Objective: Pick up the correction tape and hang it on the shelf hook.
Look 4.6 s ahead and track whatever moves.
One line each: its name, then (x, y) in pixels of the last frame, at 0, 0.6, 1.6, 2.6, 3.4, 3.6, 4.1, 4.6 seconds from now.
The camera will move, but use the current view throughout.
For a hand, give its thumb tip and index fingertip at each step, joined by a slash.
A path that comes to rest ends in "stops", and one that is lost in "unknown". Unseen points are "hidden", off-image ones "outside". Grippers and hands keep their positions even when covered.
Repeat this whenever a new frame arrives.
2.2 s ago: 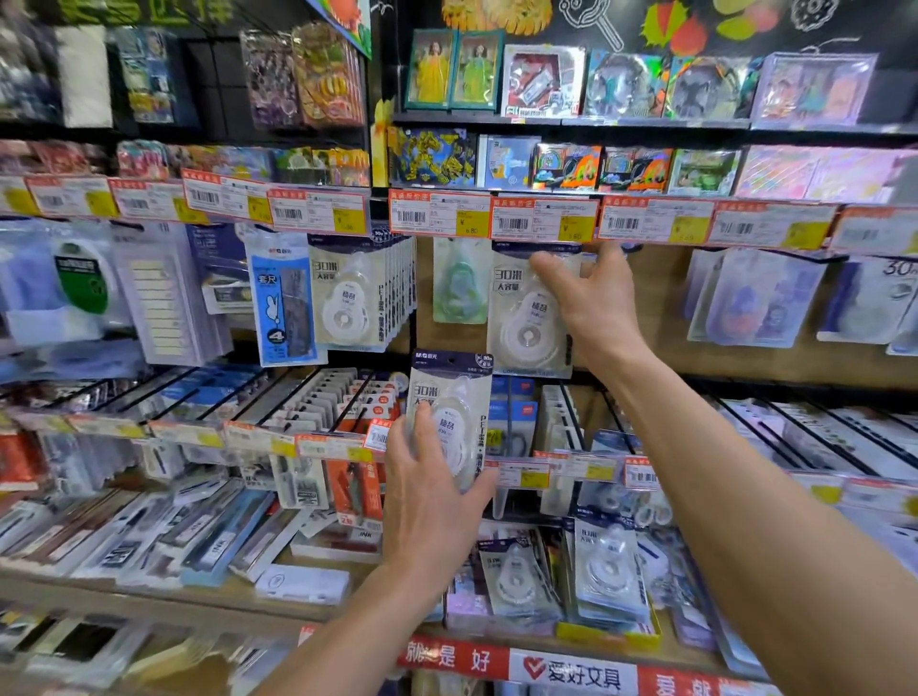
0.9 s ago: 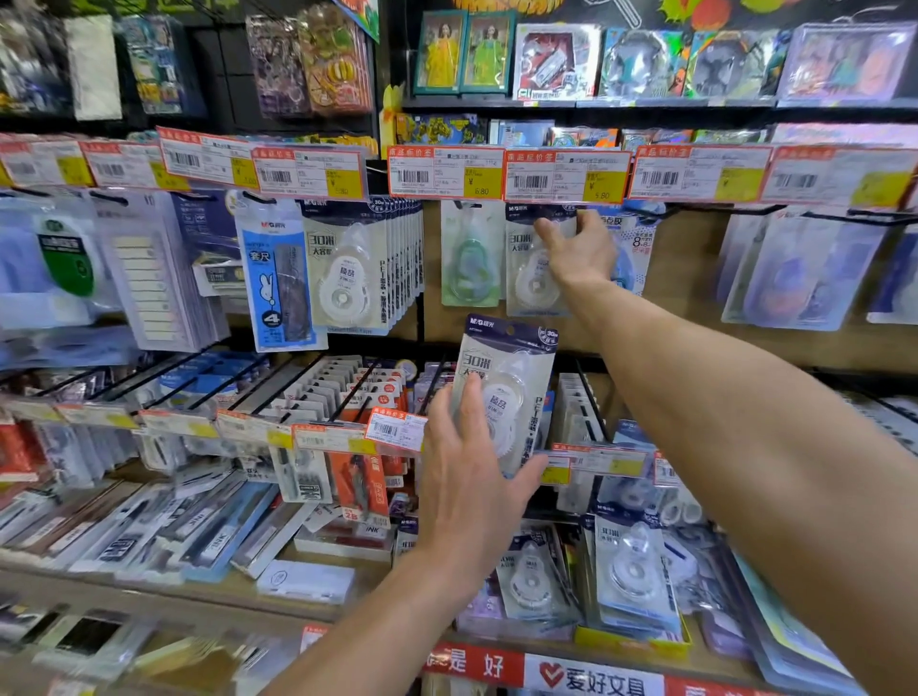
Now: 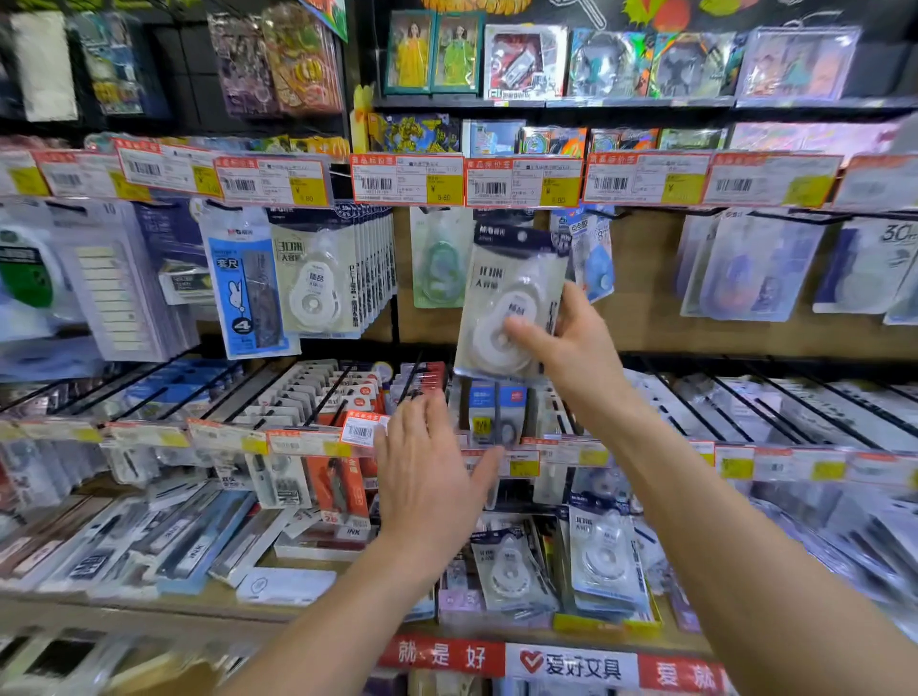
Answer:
white correction tape pack: (511, 304) (502, 283) (510, 280) (510, 266) (502, 273) stops
white correction tape pack: (509, 570) (509, 570) (509, 570) (509, 570) (509, 570) (509, 570) (509, 570) (498, 549)
white correction tape pack: hidden (412, 587) (412, 587) (412, 587) (412, 587) (412, 587) (412, 587) (407, 540)
left hand: (503, 436)/(435, 385) (485, 452)/(420, 406) (484, 453)/(417, 421) (485, 445)/(418, 422) (482, 436)/(412, 414) (476, 442)/(434, 401) (449, 595)/(418, 565) (446, 577)/(394, 555)
right hand: (508, 321)/(522, 293) (503, 292)/(523, 253) (505, 281)/(548, 211) (514, 269)/(546, 222) (533, 344)/(534, 313) (546, 430)/(536, 427) (500, 607)/(504, 585) (471, 581)/(509, 544)

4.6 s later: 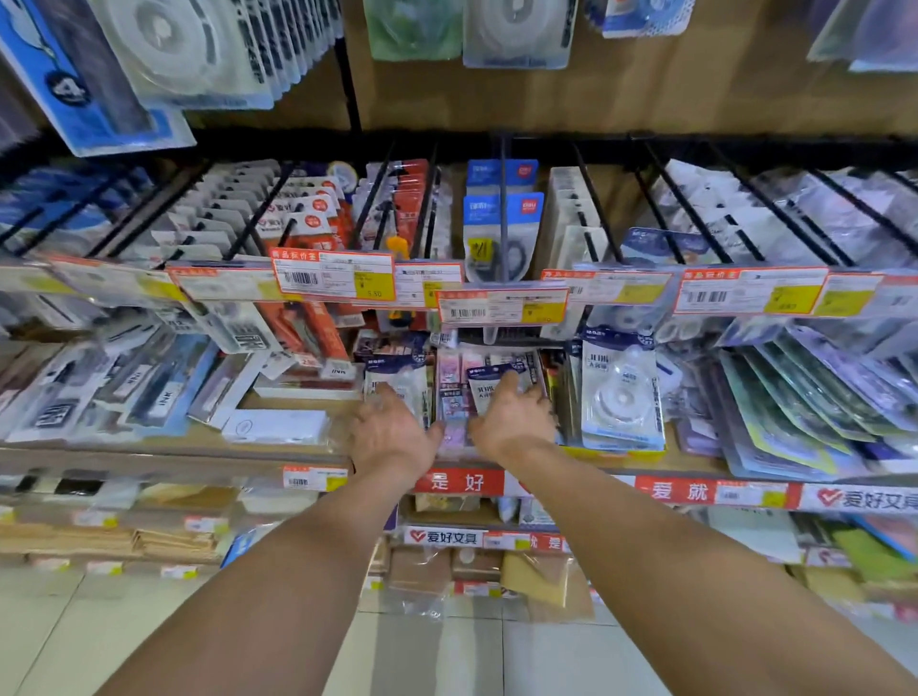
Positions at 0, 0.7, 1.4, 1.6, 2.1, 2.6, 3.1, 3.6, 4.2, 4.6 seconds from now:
white correction tape pack: (499, 387) (497, 417) (537, 368) (545, 314) (589, 125) outside outside outside outside outside
white correction tape pack: (396, 386) (401, 407) (385, 400) (378, 317) (379, 222) (376, 192) (375, 195) (372, 196) (377, 197) (370, 211)
left hand: (443, 419)/(384, 398) (434, 458)/(359, 398) (433, 493)/(323, 368) (448, 418)/(313, 287) (450, 318)/(295, 197) (450, 281)/(291, 161) (447, 279)/(290, 164) (438, 282)/(280, 161) (438, 279)/(271, 156) (428, 294)/(281, 169)
right hand: (469, 421)/(512, 382) (465, 463)/(529, 391) (464, 433)/(616, 307) (477, 347)/(638, 240) (548, 103)/(645, 65) outside outside outside outside outside

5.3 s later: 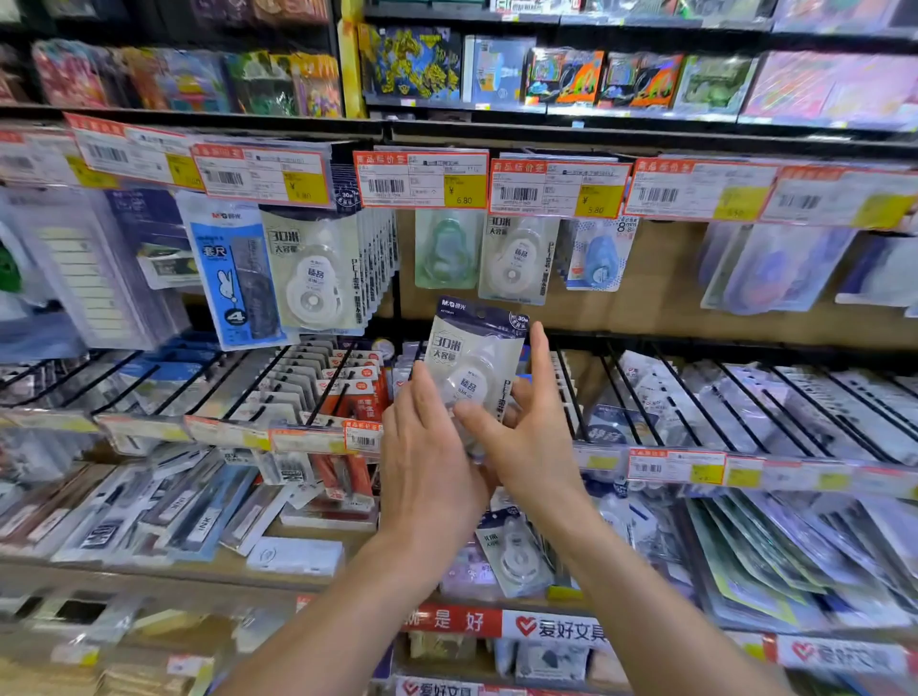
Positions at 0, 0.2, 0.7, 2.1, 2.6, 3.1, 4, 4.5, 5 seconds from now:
white correction tape pack: (472, 372) (487, 376) (530, 285) (520, 255) (512, 250) stops
white correction tape pack: (601, 539) (601, 539) (601, 539) (601, 539) (601, 539) (601, 539) (589, 517) (600, 532) (592, 541)
white correction tape pack: hidden hidden hidden hidden (443, 556) (443, 556) (426, 527) (425, 527) (426, 519)
left hand: (487, 435)/(409, 350) (502, 439)/(420, 353) (483, 461)/(426, 400) (470, 469)/(431, 413) (472, 460)/(442, 408) (453, 583)/(428, 557) (445, 585)/(399, 546) (436, 561)/(394, 541) (451, 544)/(395, 534)
right hand: (457, 405)/(531, 321) (482, 406)/(543, 316) (528, 308)/(602, 216) (526, 277)/(564, 226) (573, 459)/(566, 460) (600, 559)/(614, 537) (566, 538)/(617, 506) (574, 568)/(632, 511) (570, 587)/(630, 521)

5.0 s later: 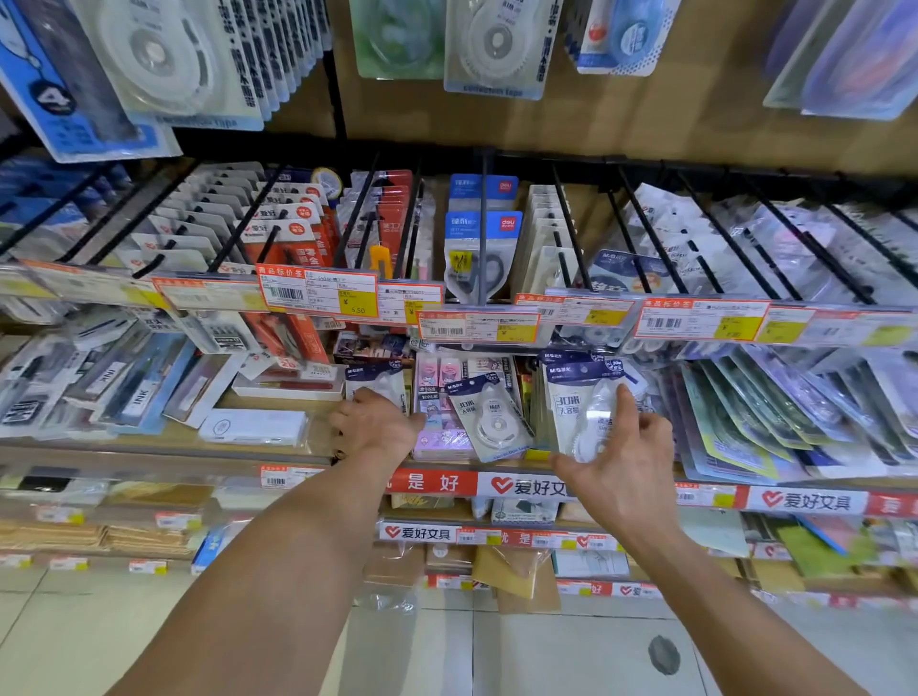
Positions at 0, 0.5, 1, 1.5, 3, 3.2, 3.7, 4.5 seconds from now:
white correction tape pack: (585, 410) (574, 425) (572, 430) (566, 446) outside outside outside outside
white correction tape pack: (376, 389) (386, 386) (376, 401) (374, 431) hidden hidden hidden hidden
left hand: (424, 412)/(361, 404) (406, 399)/(359, 399) (399, 408)/(349, 396) (404, 444)/(345, 406) (477, 331)/(338, 243) (481, 304)/(349, 221) (465, 326)/(329, 249) (451, 341)/(320, 264)
right hand: (551, 454)/(624, 386) (541, 467)/(613, 395) (535, 476)/(607, 397) (504, 476)/(609, 401) outside outside outside outside

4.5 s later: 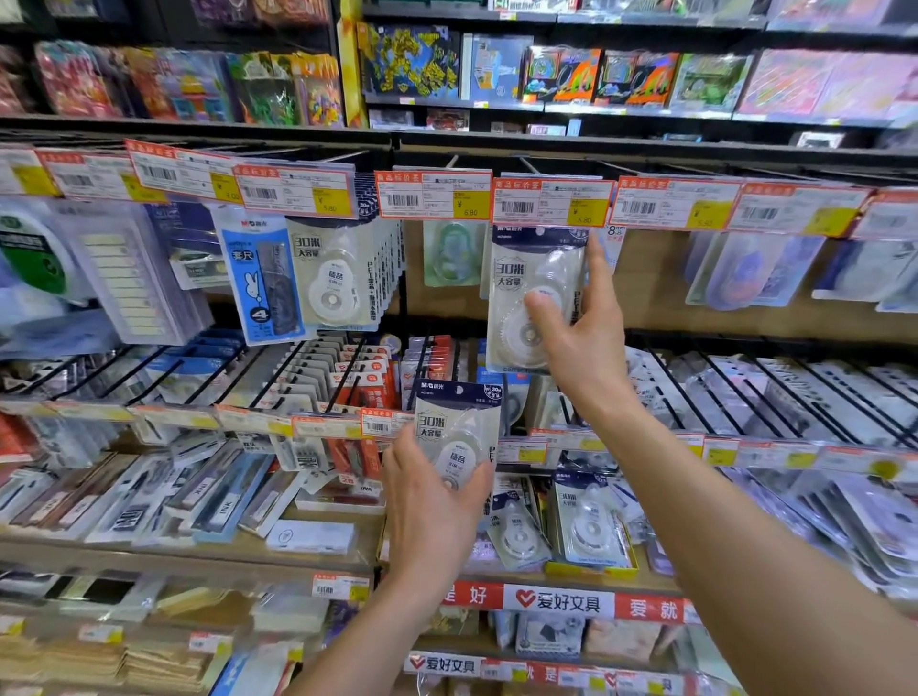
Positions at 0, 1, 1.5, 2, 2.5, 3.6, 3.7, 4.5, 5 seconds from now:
white correction tape pack: (535, 299) (531, 298) (525, 279) (522, 261) (521, 268) hidden hidden hidden hidden
white correction tape pack: (456, 438) (455, 438) (464, 426) (470, 422) (499, 381) (526, 284) (523, 281) (514, 263) (514, 263)
left hand: (491, 460)/(411, 411) (487, 461)/(408, 411) (492, 455)/(418, 407) (497, 450)/(423, 400) (528, 410)/(452, 361) (509, 457)/(478, 402) (509, 457)/(478, 402) (507, 456)/(479, 403) (525, 532)/(509, 493)
right hand: (534, 288)/(593, 229) (529, 281)/(588, 225) (526, 268)/(576, 218) (520, 247)/(564, 214) (510, 387)/(546, 328) (545, 286)/(583, 222) (541, 279)/(578, 217) (547, 305)/(561, 262) (609, 534)/(601, 531)

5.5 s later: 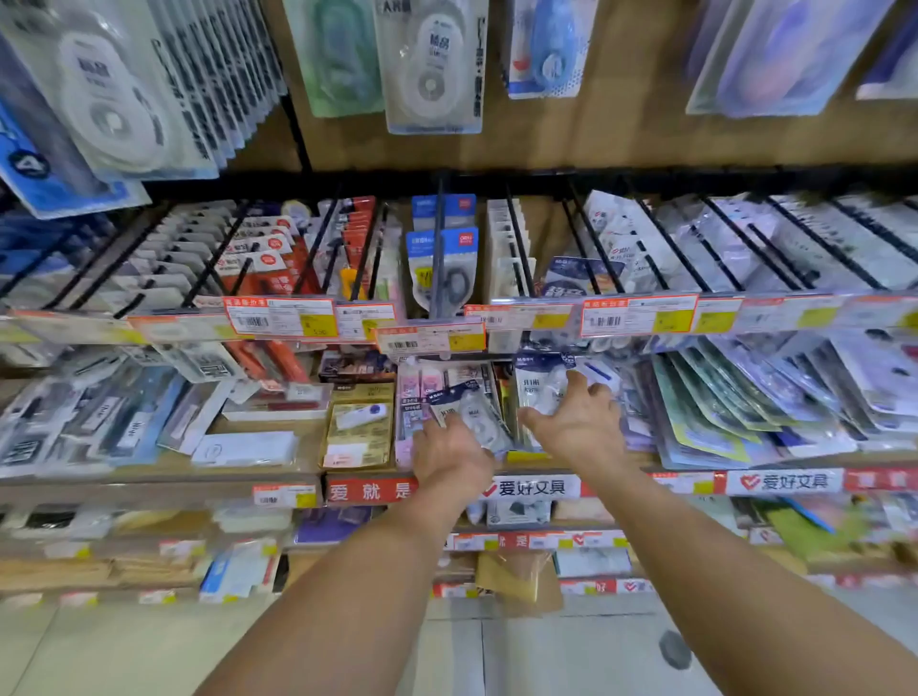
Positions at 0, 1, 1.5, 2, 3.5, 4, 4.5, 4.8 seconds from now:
white correction tape pack: (545, 390) (550, 386) (565, 436) (563, 407) (424, 55) (428, 51) (417, 37) (416, 44)
white correction tape pack: (468, 416) (454, 394) (459, 440) (404, 454) (374, 348) (376, 353) stops
left hand: (488, 450)/(453, 423) (492, 424)/(445, 406) (490, 489)/(443, 424) (447, 518)/(386, 428) (418, 400)/(352, 329) (423, 405)/(353, 332) stops
right hand: (523, 407)/(572, 376) (534, 413)/(586, 377) (539, 477)/(604, 421) (520, 471)/(612, 367) (347, 132)/(495, 3) (350, 124)/(507, 5) (340, 90)/outside (336, 96)/outside

